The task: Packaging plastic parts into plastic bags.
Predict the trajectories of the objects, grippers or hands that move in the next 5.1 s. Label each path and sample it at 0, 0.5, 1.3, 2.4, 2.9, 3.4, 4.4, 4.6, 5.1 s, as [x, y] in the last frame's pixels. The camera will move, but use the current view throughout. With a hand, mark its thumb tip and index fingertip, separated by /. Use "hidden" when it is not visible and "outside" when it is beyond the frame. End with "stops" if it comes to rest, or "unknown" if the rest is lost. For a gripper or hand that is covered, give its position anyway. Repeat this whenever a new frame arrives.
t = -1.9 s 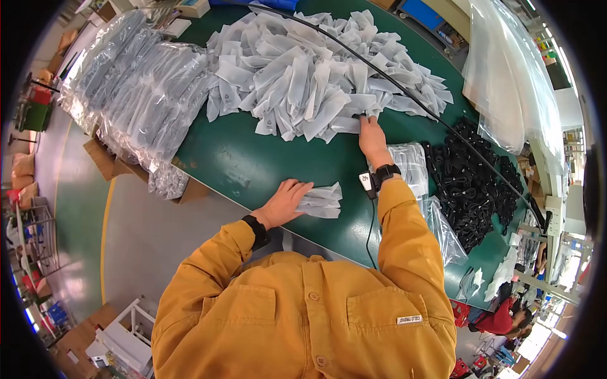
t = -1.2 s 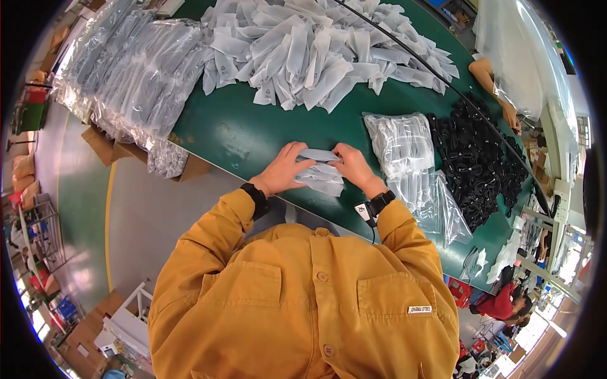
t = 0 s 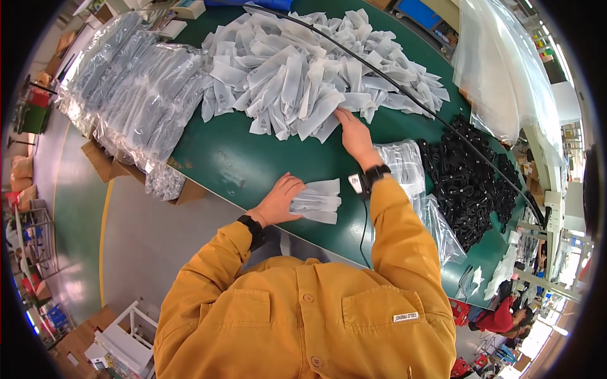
stack of white sleeved parts: [316, 201] [313, 204] [316, 196] [323, 185] [401, 270] [394, 248] hidden hidden hidden
clear plastic bag of sleeved parts: [405, 175] [405, 175] [405, 175] [405, 175] [405, 175] [396, 188] [402, 195] [397, 192] [398, 192]
left hand: [300, 215]/[306, 187] [297, 214]/[303, 189] [300, 214]/[308, 187] [311, 208]/[315, 204] [373, 264]/[380, 256] [366, 223]/[376, 213] [373, 245]/[378, 242] [365, 245]/[369, 244] [363, 244]/[369, 241]
right hand: [342, 122]/[336, 112] [331, 177]/[332, 164] [353, 184]/[354, 179] [314, 207]/[342, 185] [398, 286]/[397, 268] [400, 265]/[386, 244] [370, 221]/[380, 207] [352, 214]/[374, 198] [358, 218]/[379, 202]

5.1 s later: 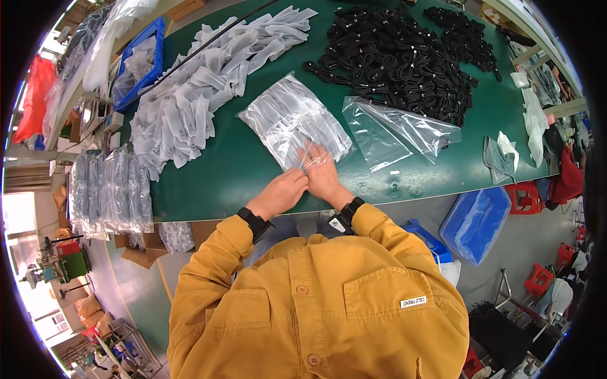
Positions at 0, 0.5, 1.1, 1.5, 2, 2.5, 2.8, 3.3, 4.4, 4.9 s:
left hand: [305, 190]/[306, 184] [309, 149]/[309, 126] [319, 169]/[317, 159] [311, 163]/[309, 160] [309, 173]/[307, 169] [290, 144]/[291, 133] [327, 146]/[334, 128] [269, 135]/[264, 115] [207, 165]/[194, 154] [208, 160]/[204, 164]
right hand: [301, 170]/[303, 144] [315, 146]/[314, 131] [332, 164]/[337, 159] [323, 177]/[327, 174] [302, 180]/[304, 176] [334, 159]/[337, 156] [335, 145]/[337, 143] [346, 177]/[353, 176] [214, 172]/[213, 157] [240, 181]/[235, 168]

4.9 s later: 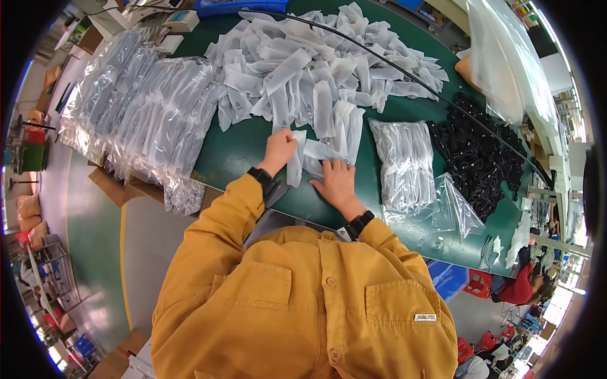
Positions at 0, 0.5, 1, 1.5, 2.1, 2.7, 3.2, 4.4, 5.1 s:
stack of white sleeved parts: [296, 158] [296, 188] [304, 198] [316, 193] [321, 195] [325, 202] [326, 198] [334, 190] [413, 235]
left hand: [295, 140]/[287, 141] [278, 185]/[276, 168] [291, 201]/[296, 192] [306, 199]/[313, 190] [306, 200]/[321, 187] [309, 211]/[325, 192] [309, 212]/[327, 195] [326, 205]/[344, 179] [398, 213]/[403, 207]
right hand: [322, 183]/[327, 168] [325, 170]/[324, 161] [329, 182]/[331, 170] [334, 172]/[339, 162] [336, 144]/[345, 141] [333, 164]/[344, 156] [336, 181]/[339, 167] [331, 207]/[344, 179] [406, 253]/[429, 241]

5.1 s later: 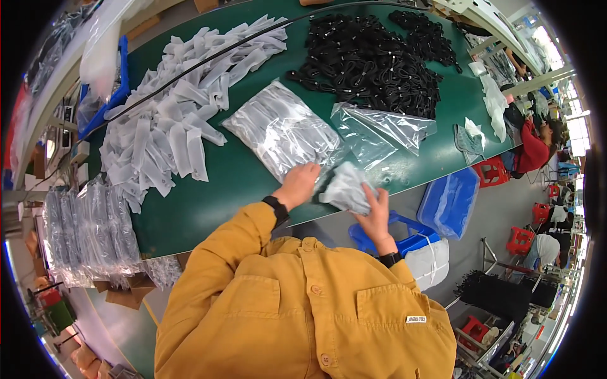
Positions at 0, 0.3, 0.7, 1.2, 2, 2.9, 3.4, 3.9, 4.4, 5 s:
stack of white sleeved parts: [348, 189] [315, 161] hidden hidden hidden hidden hidden hidden hidden hidden
stack of white sleeved parts: hidden hidden hidden hidden [199, 219] [206, 216] [208, 218] [214, 215] [220, 214] [230, 208]
left hand: [316, 179]/[315, 171] [315, 172]/[315, 169] [273, 159]/[267, 150] [209, 149]/[201, 145] [190, 224]/[185, 210] [204, 220]/[204, 215] [203, 221]/[203, 209] [211, 226]/[210, 208] [215, 228]/[215, 206] [229, 224]/[224, 193]
right hand: [355, 210]/[368, 183] [319, 182]/[325, 152] [329, 151]/[339, 130] [299, 157]/[297, 152] [208, 180]/[192, 178] [209, 202]/[208, 193] [216, 189]/[214, 180] [203, 173]/[203, 166] [221, 153]/[223, 142] [242, 201]/[235, 185]

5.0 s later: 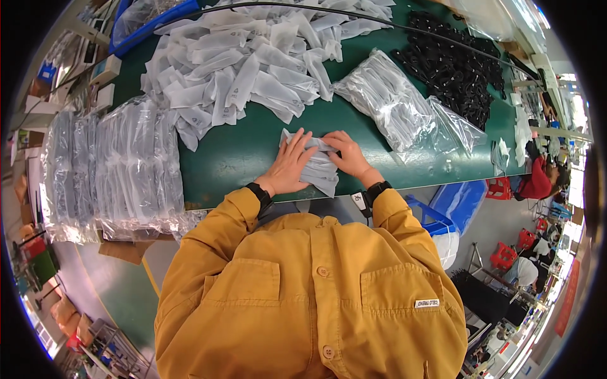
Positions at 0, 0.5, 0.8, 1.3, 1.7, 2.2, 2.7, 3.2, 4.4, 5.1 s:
stack of white sleeved parts: [314, 163] [315, 160] [307, 162] [305, 160] [306, 157] [315, 156] [325, 158] [428, 162] [384, 115] [380, 115]
left hand: [307, 180]/[317, 146] [315, 164]/[308, 136] [291, 141]/[278, 135] [270, 144]/[265, 149] [288, 148]/[282, 151] [301, 146]/[304, 140] [312, 143]/[317, 137] [405, 147]/[406, 138] [392, 152]/[392, 151] [386, 156]/[387, 155]
right hand: [327, 158]/[323, 140] [317, 180]/[321, 141] [318, 181]/[322, 141] [315, 177]/[322, 142] [316, 177]/[321, 141] [317, 179]/[317, 143] [330, 175]/[328, 147] [433, 178]/[426, 163] [373, 142]/[385, 119] [370, 149]/[371, 129]

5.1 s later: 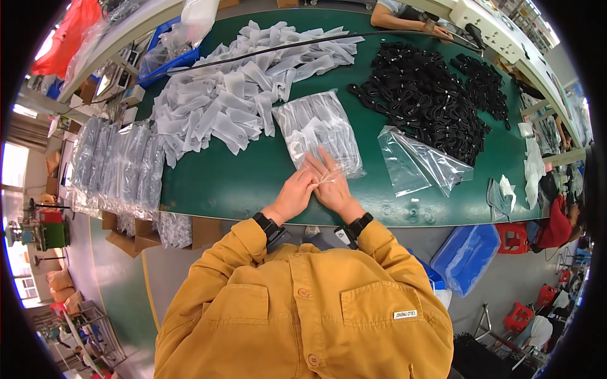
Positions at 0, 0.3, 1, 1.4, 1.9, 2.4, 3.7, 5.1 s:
clear plastic bag of sleeved parts: [319, 135] [316, 134] [319, 135] [319, 133] [318, 132] [319, 133] [315, 132] [145, 261]
left hand: [315, 185]/[315, 184] [313, 184]/[311, 182] [309, 181]/[309, 180] [307, 176]/[306, 173] [308, 179]/[307, 174] [299, 182]/[298, 179] [296, 186]/[310, 166] [131, 284]/[132, 280]
right hand: [309, 181]/[309, 161] [300, 171]/[292, 157] [305, 151]/[312, 130] [304, 151]/[312, 131] [313, 171]/[315, 150] [311, 174]/[316, 174] [336, 172]/[343, 177] [144, 239]/[143, 244]

